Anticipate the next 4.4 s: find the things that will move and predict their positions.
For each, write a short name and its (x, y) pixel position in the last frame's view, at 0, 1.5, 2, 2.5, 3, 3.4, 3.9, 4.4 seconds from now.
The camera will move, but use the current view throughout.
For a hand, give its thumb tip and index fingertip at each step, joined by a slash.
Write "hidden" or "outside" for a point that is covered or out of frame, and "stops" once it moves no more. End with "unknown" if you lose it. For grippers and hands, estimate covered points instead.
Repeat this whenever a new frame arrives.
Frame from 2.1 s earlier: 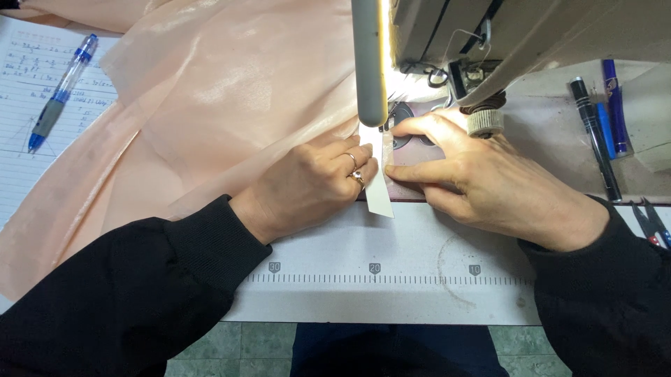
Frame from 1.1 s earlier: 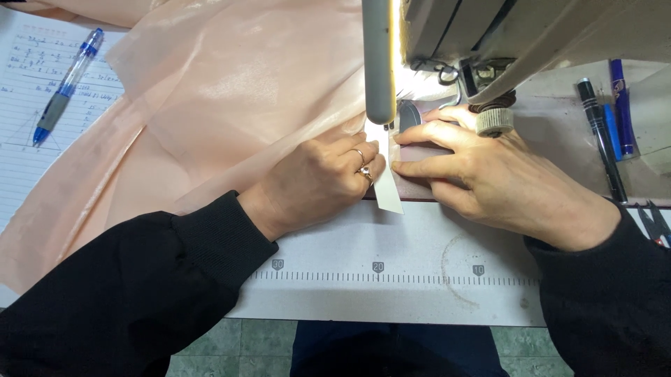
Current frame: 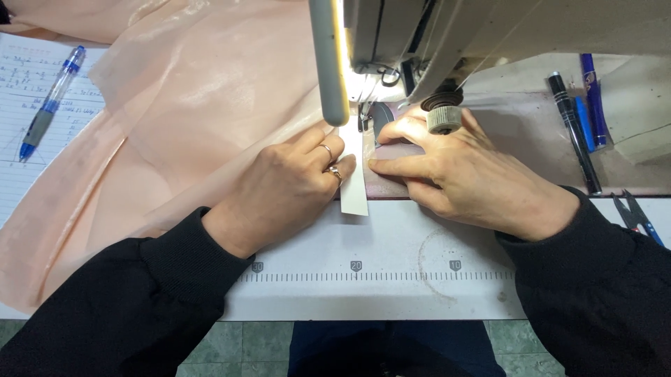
white paper strip: (352, 168) (352, 164) (352, 164) (352, 164) (352, 163) (353, 163) (356, 151) (354, 138)
left hand: (348, 160)/(334, 168) (330, 145)/(323, 146) (323, 133)/(313, 134) (324, 138)/(322, 135) (333, 145)/(327, 150) (330, 137)/(318, 145) (366, 178)/(348, 178) (364, 161)/(346, 171)

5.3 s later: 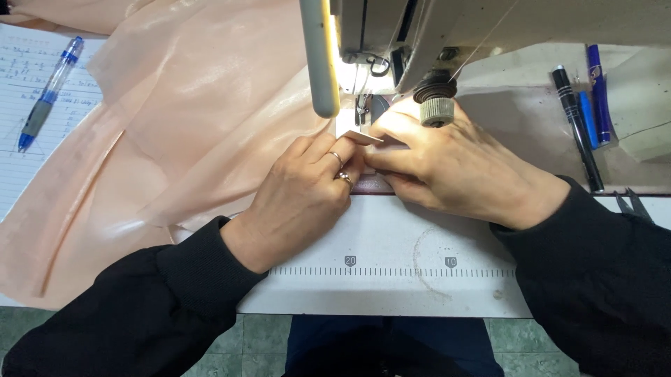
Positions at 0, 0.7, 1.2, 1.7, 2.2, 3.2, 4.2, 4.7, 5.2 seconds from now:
left hand: (357, 159)/(355, 160) (354, 163)/(350, 165) (353, 148)/(343, 159) (350, 155)/(345, 173) (353, 175)/(343, 186) (352, 176)/(340, 187) (347, 173)/(343, 180) (346, 172)/(342, 179) (347, 171)/(343, 174)
right hand: (374, 177)/(371, 159) (371, 155)/(381, 160) (370, 157)/(378, 164) (366, 168)/(374, 164) (394, 148)/(384, 150) (382, 156)/(376, 161) (362, 161)/(386, 165) (364, 158)/(386, 165) (367, 160)/(387, 176)

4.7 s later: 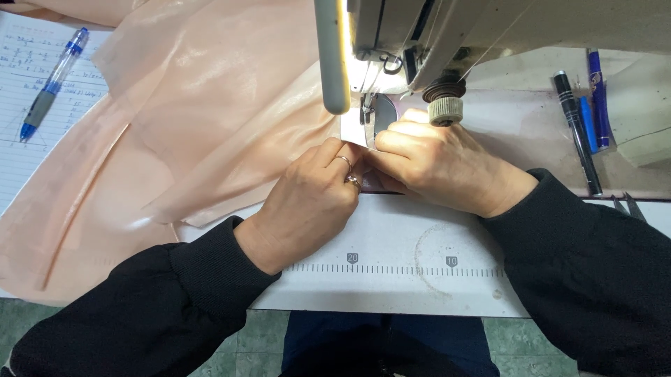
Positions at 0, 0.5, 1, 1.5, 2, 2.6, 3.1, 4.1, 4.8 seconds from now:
peach sheer fabric: (202, 92) (203, 91) (205, 89) (212, 92) (214, 91) (211, 91) (214, 91) (217, 89) (219, 89)
left hand: (351, 170)/(347, 177) (352, 169)/(348, 172) (354, 169)/(352, 172) (357, 172)/(349, 178) (356, 166)/(344, 187) (366, 162)/(350, 179) (354, 165)/(345, 180) (363, 161)/(345, 180) (363, 162)/(337, 190)
right hand: (370, 156)/(391, 164) (373, 158)/(393, 174) (380, 164)/(376, 165) (396, 178)/(370, 152) (400, 170)/(373, 172) (394, 127)/(379, 124) (391, 133)/(375, 126) (399, 138)/(392, 141) (405, 143)/(370, 133)

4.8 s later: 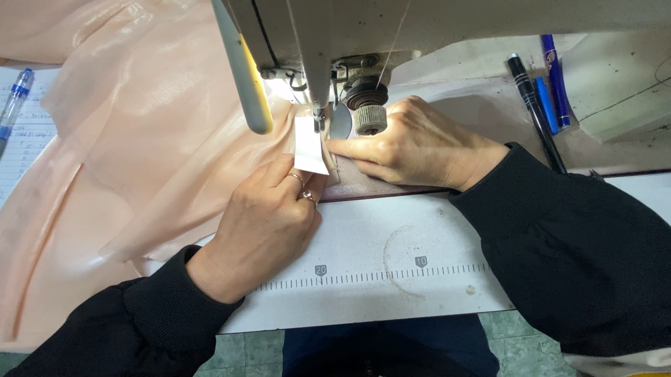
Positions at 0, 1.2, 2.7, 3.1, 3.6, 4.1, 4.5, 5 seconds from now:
peach sheer fabric: (153, 119) (144, 118) (140, 117) stops
white paper strip: (308, 150) (308, 149) (309, 154) (307, 159) (308, 167) stops
left hand: (316, 174)/(294, 206) (313, 181)/(305, 190) (292, 193)/(295, 213) (291, 189)/(297, 199) (304, 173)/(308, 170) (306, 177)/(308, 172) (309, 169)/(315, 169) (310, 162)/(304, 178)
right hand: (362, 148)/(324, 142) (354, 182)/(335, 172) (349, 181)/(331, 179) (355, 181)/(328, 178) (352, 184)/(327, 177) (350, 184)/(327, 177) (353, 182)/(323, 171) (355, 174)/(325, 173)

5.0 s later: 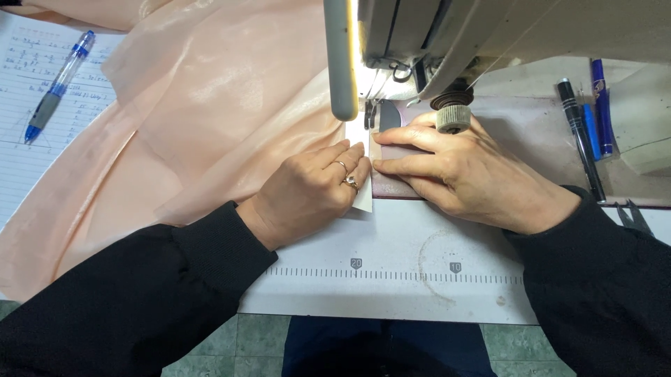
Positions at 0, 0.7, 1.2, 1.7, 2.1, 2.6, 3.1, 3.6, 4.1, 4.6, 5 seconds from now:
left hand: (363, 155)/(353, 170) (357, 154)/(355, 166) (360, 157)/(360, 161) (365, 159)/(359, 172) (368, 159)/(358, 174) (365, 158)/(355, 172) (358, 160)/(362, 161) (358, 152)/(359, 160) (358, 148)/(361, 154) stops
right hand: (405, 172)/(373, 168) (403, 170)/(373, 162) (402, 167)/(375, 164) (405, 168)/(377, 162) (404, 170)/(376, 165) (405, 167)/(377, 161) (404, 167)/(378, 162) (405, 165)/(377, 162) (403, 157)/(377, 156) (397, 165)/(375, 152) (400, 164)/(375, 152)

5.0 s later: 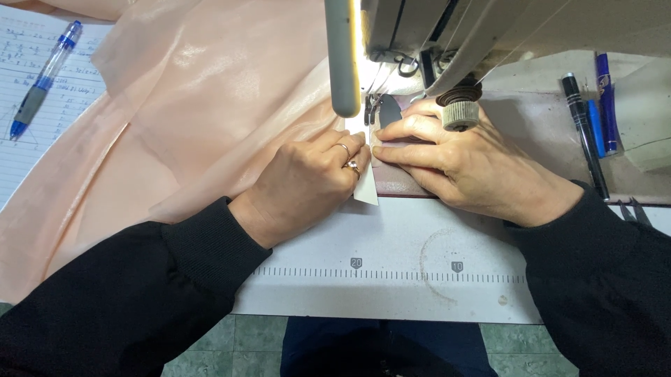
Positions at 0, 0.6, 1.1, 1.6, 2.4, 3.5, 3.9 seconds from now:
left hand: (357, 147)/(360, 151) (366, 133)/(350, 151) (362, 138)/(345, 152) (350, 143)/(351, 156) (359, 146)/(350, 160) (359, 140)/(346, 152) (360, 143)/(343, 156)
right hand: (401, 162)/(376, 150) (401, 148)/(376, 146) (399, 155)/(375, 141) (398, 160)/(377, 142) (398, 161)/(377, 141) (398, 149)/(374, 135) (416, 134)/(383, 126)

